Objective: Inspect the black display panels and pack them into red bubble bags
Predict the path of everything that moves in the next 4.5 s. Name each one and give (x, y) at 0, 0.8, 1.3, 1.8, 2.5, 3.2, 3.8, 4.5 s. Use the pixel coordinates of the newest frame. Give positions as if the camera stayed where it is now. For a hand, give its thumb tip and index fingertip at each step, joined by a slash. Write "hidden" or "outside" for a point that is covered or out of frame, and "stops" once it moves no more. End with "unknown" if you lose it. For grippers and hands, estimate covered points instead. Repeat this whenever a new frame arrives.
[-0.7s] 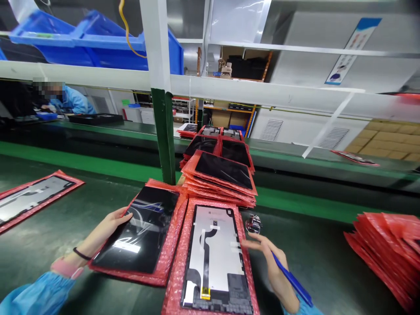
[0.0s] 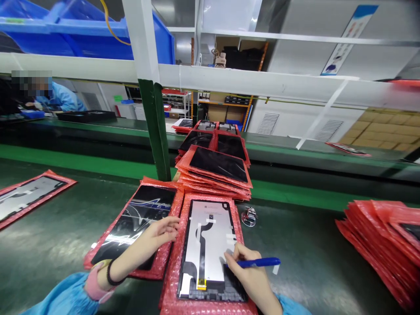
silver-backed display panel with ribbon cable: (210, 249) (210, 248) (210, 245) (207, 233) (221, 192) (220, 191) (215, 197) (213, 193)
blue pen-like tool: (258, 262) (260, 253) (259, 259) (297, 255) (315, 242) (295, 235) (304, 233) (301, 230)
left hand: (179, 233)/(181, 222) (187, 235)/(188, 219) (202, 228)/(201, 218) (201, 214)/(201, 203) (205, 182)/(204, 171) (207, 182)/(206, 174) (202, 179)/(203, 170) (199, 178)/(200, 169)
right hand: (224, 253)/(238, 266) (237, 243)/(242, 258) (236, 256)/(231, 262) (270, 229)/(258, 240) (259, 203)/(251, 196) (251, 195)/(256, 210) (257, 200)/(252, 192) (256, 196)/(251, 189)

